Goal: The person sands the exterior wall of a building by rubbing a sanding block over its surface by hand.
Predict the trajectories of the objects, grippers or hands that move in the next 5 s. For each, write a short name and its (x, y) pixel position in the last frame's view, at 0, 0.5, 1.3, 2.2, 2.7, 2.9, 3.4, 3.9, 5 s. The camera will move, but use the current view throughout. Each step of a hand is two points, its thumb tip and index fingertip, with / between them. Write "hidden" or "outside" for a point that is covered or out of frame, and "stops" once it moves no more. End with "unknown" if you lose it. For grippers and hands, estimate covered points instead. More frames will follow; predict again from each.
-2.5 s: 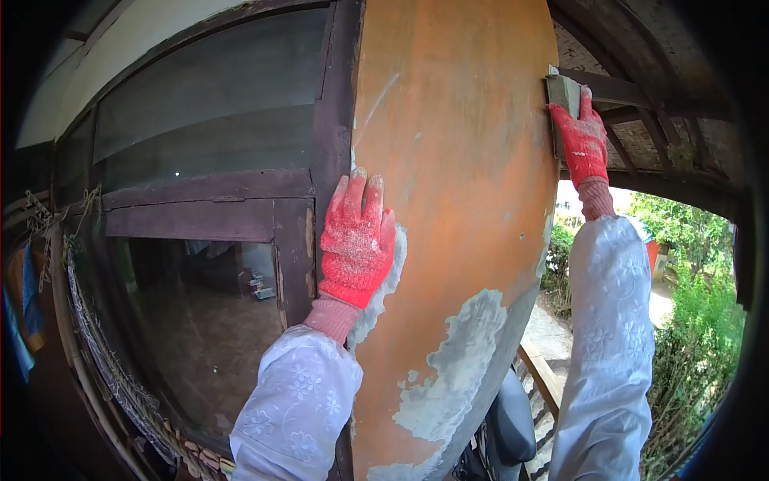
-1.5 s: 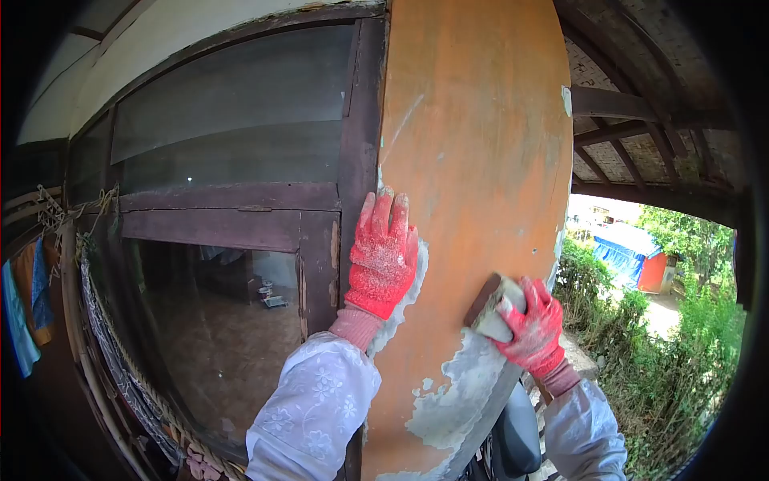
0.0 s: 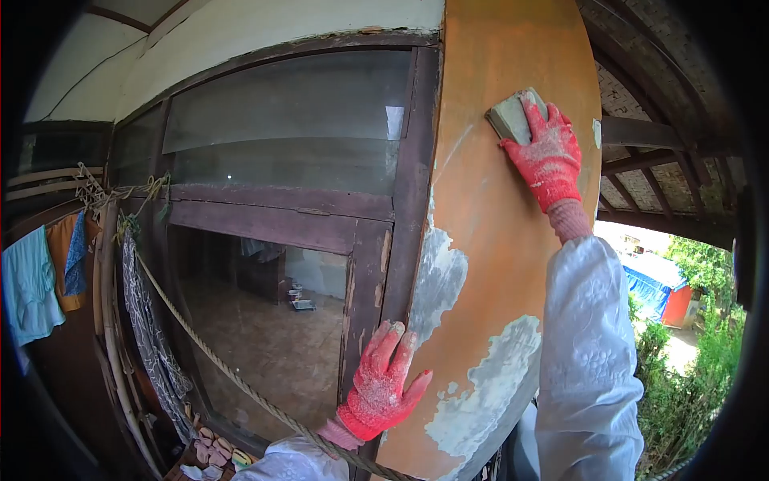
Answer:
gray sanding block: (519, 123) (506, 160) (479, 224) (462, 155) (450, 236) (437, 303) (436, 301) (446, 241) (433, 288)
left hand: (425, 374)/(411, 334) (465, 363)/(480, 326) (477, 256)/(482, 200) (469, 194)/(452, 134) (459, 265)/(451, 210) (445, 329)/(438, 280) (449, 324)/(430, 276) (466, 267)/(430, 215) (455, 311)/(411, 268)
right hand: (511, 138)/(528, 97) (450, 362)/(452, 323) (527, 276)/(561, 246) (525, 284)/(553, 254) (525, 284)/(553, 256) (523, 288)/(550, 261) stops

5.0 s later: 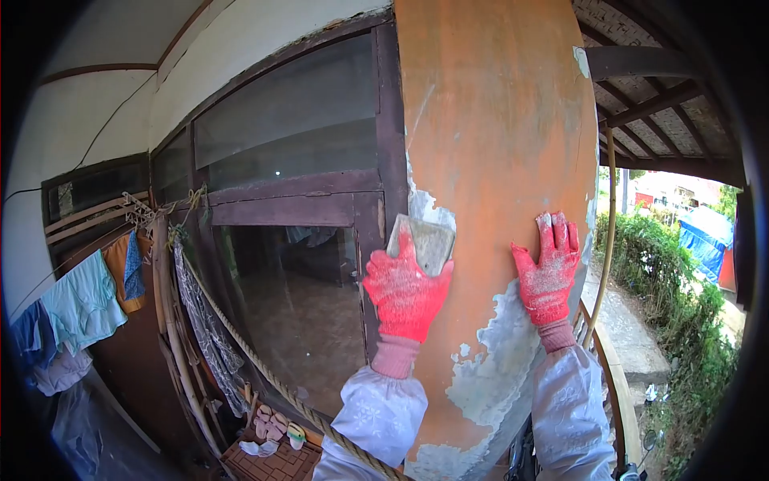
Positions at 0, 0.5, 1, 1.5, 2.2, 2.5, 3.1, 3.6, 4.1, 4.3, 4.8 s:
gray sanding block: (419, 248) (419, 256) (413, 194) (432, 226) (444, 247) (433, 206) (406, 122) (421, 133) (395, 172) (390, 264) (400, 266)
left hand: (446, 269)/(396, 231) (440, 278)/(400, 235) (435, 215)/(392, 169) (442, 256)/(424, 207) (450, 278)/(452, 229) (446, 325)/(451, 283) (357, 391)/(339, 359) (325, 430)/(324, 419) (333, 440)/(331, 426) (329, 442)/(326, 430) (325, 437)/(325, 426)
right hand: (519, 247)/(544, 216) (521, 245)/(546, 215) (522, 248)/(546, 220) (524, 247)/(548, 219) (492, 266)/(529, 228) (423, 332)/(402, 298) (394, 144)/(406, 96) (404, 162)/(408, 118) (387, 190)/(377, 149) (385, 282)/(378, 249) (383, 263)/(407, 236)

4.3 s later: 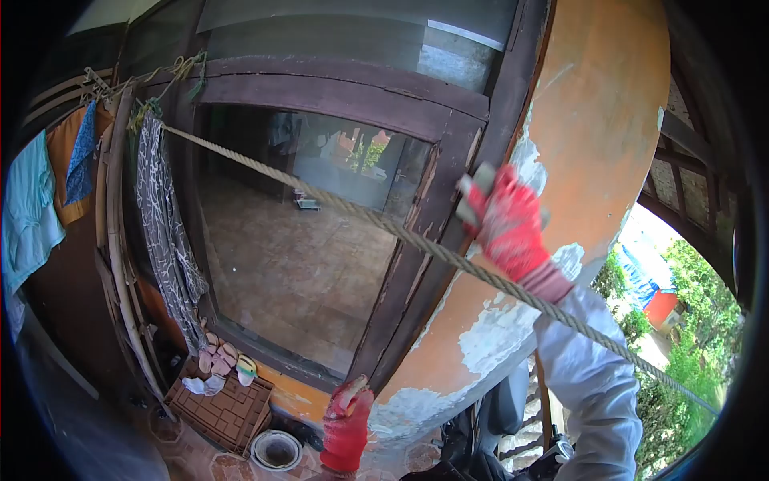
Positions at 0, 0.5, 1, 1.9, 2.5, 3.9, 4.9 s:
gray sanding block: (488, 200) (487, 203) (485, 207) (569, 129) (554, 129) (473, 278) (538, 211)
left hand: (370, 399)/(364, 384) (372, 395)/(365, 380) (381, 404)/(372, 388) (403, 398)/(401, 385) (415, 399)/(414, 386) (422, 404)/(434, 391) (432, 396)/(434, 382)
right hand: (475, 216)/(478, 179) (470, 195)/(501, 176) (474, 204)/(492, 192) (550, 135)/(577, 106) (532, 141)/(553, 108) (466, 282)/(454, 264) (520, 232)/(534, 195)

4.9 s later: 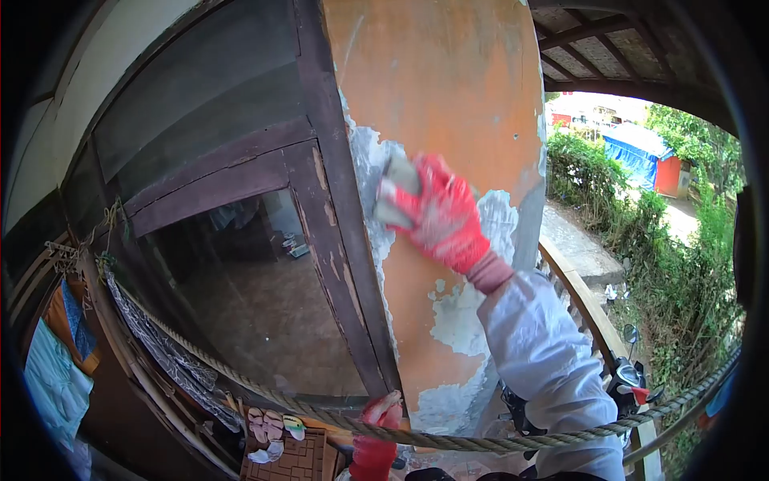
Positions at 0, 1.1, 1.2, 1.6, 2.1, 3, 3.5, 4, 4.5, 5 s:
gray sanding block: (402, 194) (494, 90) (474, 189) (508, 116) (496, 195) (531, 195) (533, 67) (509, 123) (507, 260) (514, 289)
left hand: (395, 410)/(391, 397) (425, 409)/(420, 397) (431, 409)/(425, 396) (446, 400)/(445, 387) (452, 407)/(449, 394) (473, 403)/(473, 391) (485, 401)/(481, 387) (470, 392)/(466, 378) (446, 405)/(449, 392) (464, 404)/(462, 394)
right hand: (396, 224)/(384, 182) (472, 108)/(492, 66) (462, 220)/(462, 175) (488, 139)/(503, 94) (485, 223)/(488, 179) (509, 216)/(526, 182) (510, 82)/(538, 46) (493, 151)/(503, 103) (501, 285)/(501, 257) (505, 309)/(509, 288)

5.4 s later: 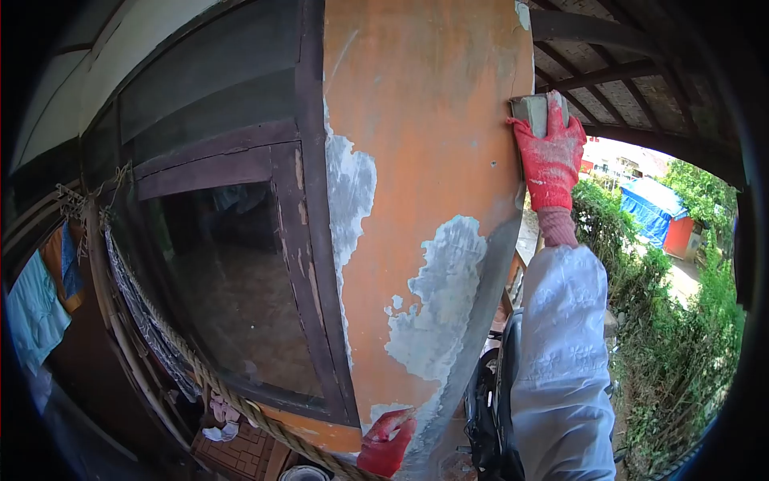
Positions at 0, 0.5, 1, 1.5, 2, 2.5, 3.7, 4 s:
gray sanding block: (538, 117) (506, 184) (423, 308) (420, 338) (417, 277) (445, 296) (438, 323) (478, 116)
left hand: (409, 427)/(410, 416) (399, 421)/(399, 407) (386, 424)/(384, 411) (390, 430)/(383, 412) (407, 394)/(390, 364) (416, 328)/(442, 305) (432, 332)/(463, 319) (494, 151)/(483, 103)
right hand: (508, 127)/(547, 102) (479, 198)/(510, 162) (420, 327)/(409, 305) (422, 353)/(400, 347) (411, 299)/(415, 266) (446, 308)/(491, 281) (468, 425)/(478, 413) (510, 425)/(514, 413)

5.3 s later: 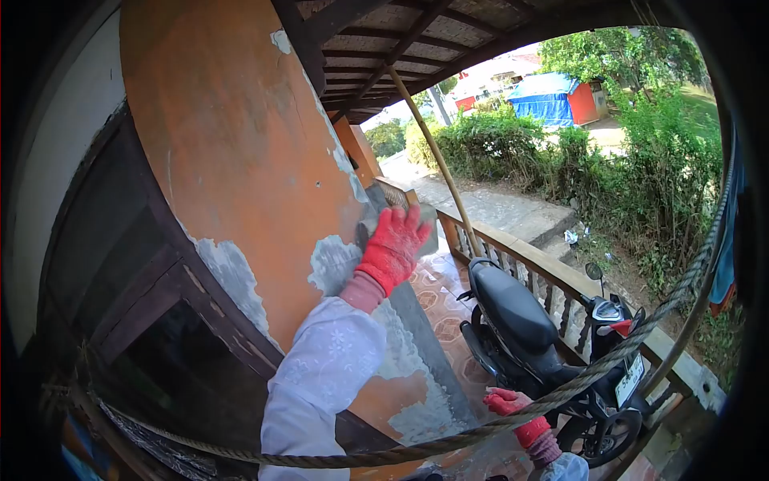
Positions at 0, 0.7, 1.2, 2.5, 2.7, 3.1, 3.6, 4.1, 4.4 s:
gray sanding block: (400, 231) (404, 317) (424, 308) (302, 272) (285, 239) (247, 267) (257, 293) (261, 308) (216, 259)
left hand: (415, 257)/(422, 220) (413, 324)/(427, 305) (436, 318)/(443, 303) (325, 288)/(316, 255) (319, 265)/(294, 232) (270, 283)/(248, 248) (277, 311)/(262, 277) (279, 326)/(263, 294) (239, 270)/(204, 247)
right hand: (492, 402)/(489, 395) (488, 403)/(483, 397) (465, 410)/(464, 405) (439, 310)/(440, 302) (387, 239)/(389, 218) (310, 182)/(299, 155) (310, 183)/(301, 157) (314, 181)/(303, 155) (316, 180)/(305, 155)

